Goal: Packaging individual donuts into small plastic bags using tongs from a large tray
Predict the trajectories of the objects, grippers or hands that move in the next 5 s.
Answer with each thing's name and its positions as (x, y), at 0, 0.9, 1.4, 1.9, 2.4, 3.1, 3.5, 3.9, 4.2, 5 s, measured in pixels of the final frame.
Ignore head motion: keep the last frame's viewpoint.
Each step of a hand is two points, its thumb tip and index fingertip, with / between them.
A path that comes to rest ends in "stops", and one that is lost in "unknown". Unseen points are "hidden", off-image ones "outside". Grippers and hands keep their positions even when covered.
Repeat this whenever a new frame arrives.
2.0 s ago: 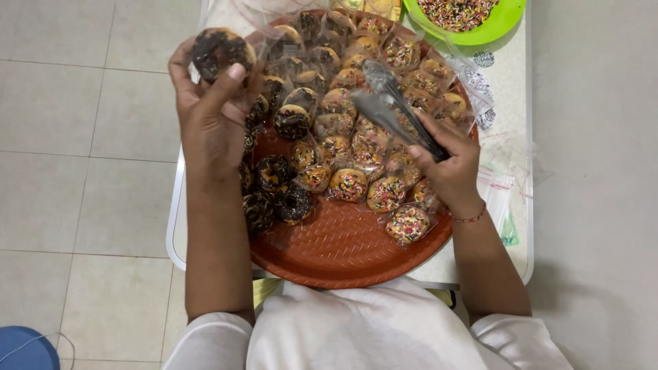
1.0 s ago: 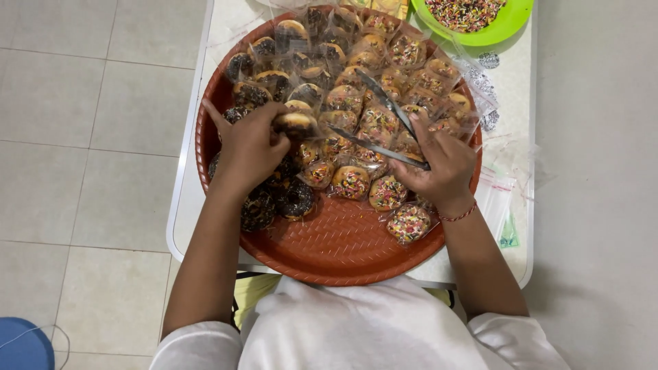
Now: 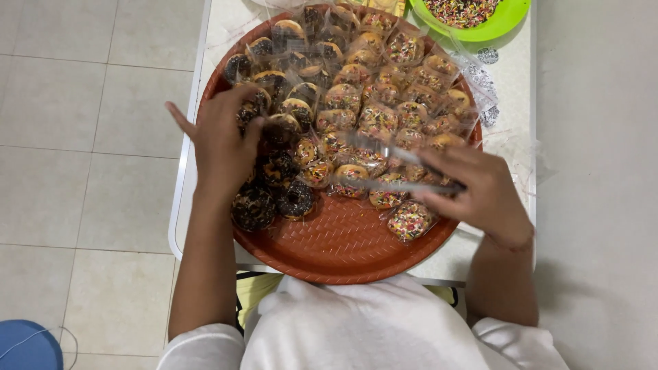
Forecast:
metal tongs: (399, 170) (377, 235) stops
small clear plastic bag: hidden hidden (484, 209) (499, 188) (403, 156) (375, 133) (387, 136) (389, 140) (386, 129) (375, 135)
left hand: (260, 123)/(255, 89) (368, 155)/(361, 129) (395, 147)/(396, 141) (388, 143)/(390, 138) (395, 162)/(389, 132) (372, 140)/(378, 115) (381, 145)/(387, 129) (379, 149)/(382, 131) (378, 140)/(383, 124) (359, 151)/(363, 150)
right hand: (414, 193)/(411, 149) (492, 172)/(488, 160) (491, 188)/(482, 172) (530, 182)/(526, 170) (429, 146)/(431, 130) (505, 202)/(529, 174) (488, 198)/(491, 184) (489, 200)/(485, 189) (484, 226)/(483, 214) (484, 222)/(492, 210)

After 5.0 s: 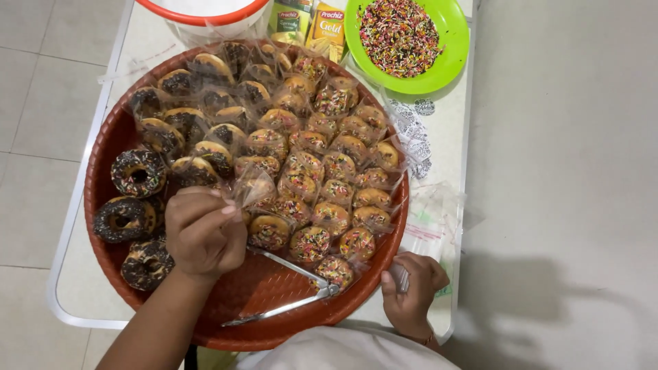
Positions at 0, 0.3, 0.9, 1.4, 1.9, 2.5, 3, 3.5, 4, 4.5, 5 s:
metal tongs: (288, 291) (288, 291) (288, 291) (288, 291) (288, 291) (268, 285) (289, 290) (183, 208) (168, 200) (299, 164) (333, 190)
chocolate sprinkle donut: (139, 173) (139, 173) (139, 173) (139, 173) (139, 173) (139, 173) (139, 173) (139, 173) (139, 180) (264, 101) (291, 138)
small clear plastic bag: (250, 193) (253, 196) (223, 222) (263, 224) (264, 228) outside outside outside (2, 206) (112, 184) (201, 169)
left hand: (233, 209)/(230, 211) (234, 209)/(230, 210) (221, 216)/(201, 205) (240, 227)/(241, 210) (246, 232)/(235, 179) outside outside outside (4, 215)/outside (121, 197)/(88, 138) (188, 177)/(188, 128)
right hand: (387, 272)/(397, 260) (386, 268)/(393, 257) (376, 260)/(387, 244) (284, 212)/(300, 173) (300, 212)/(311, 195) (269, 325)/(269, 278) (295, 321)/(286, 275) (188, 230)/(213, 226) (166, 213)/(198, 209) (300, 197)/(307, 182) (336, 212)/(345, 197)

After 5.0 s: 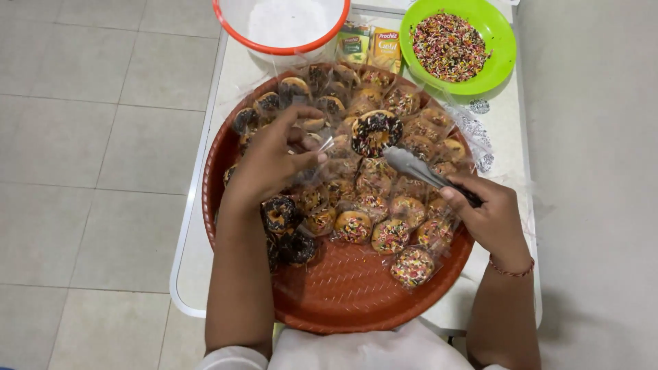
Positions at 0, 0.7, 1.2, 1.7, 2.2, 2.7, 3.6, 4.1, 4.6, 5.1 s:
chocolate sprinkle donut: (376, 134) (371, 154) (373, 154) (369, 164) (378, 149) (371, 151) (366, 151) (372, 147) (363, 145) (358, 152)
small clear plastic bag: (331, 152) (336, 165) (339, 165) (344, 162) (353, 152) (357, 152) (358, 150) (360, 147) (360, 148) (357, 154)
left hand: (321, 159)/(321, 117) (333, 171)/(335, 123) (338, 174)/(340, 127) (339, 163)/(342, 124) (350, 162)/(347, 111) (360, 160)/(351, 112) (362, 158)/(345, 112) (358, 161)/(341, 112) (366, 163)/(351, 123) (364, 169)/(357, 133)

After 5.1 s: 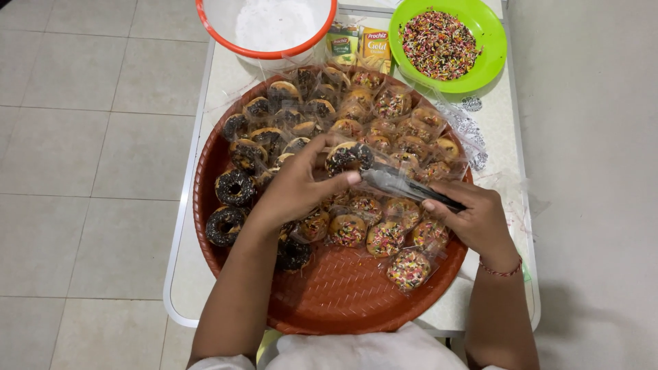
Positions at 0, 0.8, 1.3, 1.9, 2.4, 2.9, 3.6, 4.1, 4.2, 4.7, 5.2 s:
metal tongs: (409, 188) (360, 279) (360, 274) (356, 274) (352, 276) (357, 277) (371, 276) stops
chocolate sprinkle donut: (349, 159) (252, 103) (284, 98) (195, 142) (222, 162) (234, 168) (239, 172) stops
small clear plastic bag: (347, 161) (256, 103) (283, 91) (201, 139) (224, 158) (234, 164) stops
left hand: (354, 178)/(347, 141) (247, 131)/(228, 113) (284, 113)/(270, 97) (188, 157)/(177, 141) (210, 175)/(209, 157) (219, 184)/(208, 161) (275, 197)/(275, 191) (264, 186)/(267, 177) (255, 181)/(255, 181) (300, 195)/(310, 197) (299, 216)/(308, 217)
right hand: (426, 203)/(429, 185) (383, 292)/(369, 247) (375, 264)/(373, 233) (380, 249)/(377, 228) (378, 248)/(375, 229) (379, 246)/(375, 228) (411, 245)/(406, 220) (508, 230)/(510, 217) (524, 227)/(514, 216) (498, 186)/(524, 160) (514, 195)/(521, 185)

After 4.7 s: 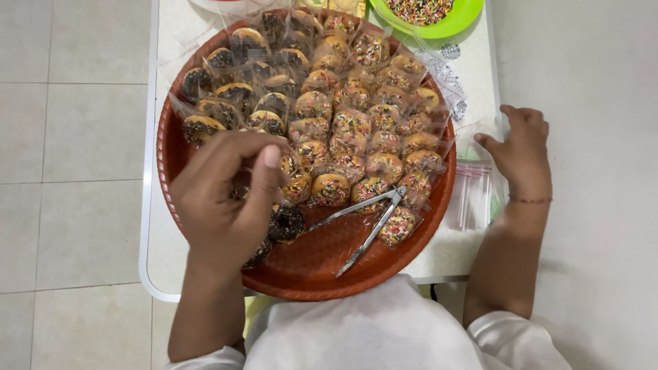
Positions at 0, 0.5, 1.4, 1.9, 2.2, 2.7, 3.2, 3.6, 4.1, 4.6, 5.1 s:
metal tongs: (365, 221) (365, 221) (365, 221) (365, 221) (365, 221) (365, 221) (365, 221) (365, 221) (365, 221) (365, 221) (346, 236)
small clear plastic bag: hidden hidden (471, 173) (353, 181) (345, 173) (349, 184) (359, 194) (353, 196) (347, 190) (342, 192) (112, 123)
left hand: (273, 145)/(285, 149) (274, 171)/(285, 174) (319, 195)/(312, 165) (345, 194)/(353, 166) (342, 194)/(329, 148) (342, 182)/(327, 148) (323, 172)/(336, 155) (327, 176)/(337, 151) (340, 183)/(327, 161) (350, 188)/(290, 134) (65, 104)/(54, 87)
right hand: (477, 135)/(501, 107) (493, 142)/(499, 132) (495, 158)/(491, 152) (395, 166)/(373, 113) (370, 169)/(372, 162) (399, 175)/(376, 175) (377, 188)/(358, 184) (360, 196)/(357, 187) (358, 196)/(346, 175) (349, 210)/(337, 169) (379, 240)/(353, 211)

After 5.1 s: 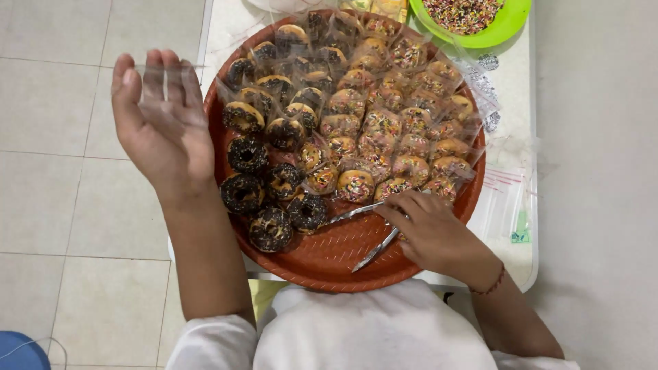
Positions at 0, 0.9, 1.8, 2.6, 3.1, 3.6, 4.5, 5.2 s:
metal tongs: (370, 231) (381, 220) (370, 233) (373, 215) (386, 163) (391, 147) (401, 129) (401, 121)
chocolate sprinkle donut: (284, 181) (284, 181) hidden (330, 186) (346, 125) (349, 110) (362, 101) (364, 94)
small clear plastic bag: (170, 98) (204, 114) (265, 157) (293, 163) (299, 85) (316, 87) (329, 79) (318, 74)
left hand: (134, 75)/(125, 60) (187, 87)/(160, 56) (261, 147)/(241, 111) (288, 143)/(262, 96) (286, 77)/(283, 75) (316, 86)/(302, 64) (328, 82)/(300, 62) (331, 82)/(287, 54)
right hand: (401, 241)/(377, 209) (400, 238)/(393, 219) (382, 256)/(385, 222) (391, 233)/(385, 213) (397, 181)/(399, 158) (393, 171)/(400, 150) (409, 169)/(408, 147) (409, 161)/(409, 140)

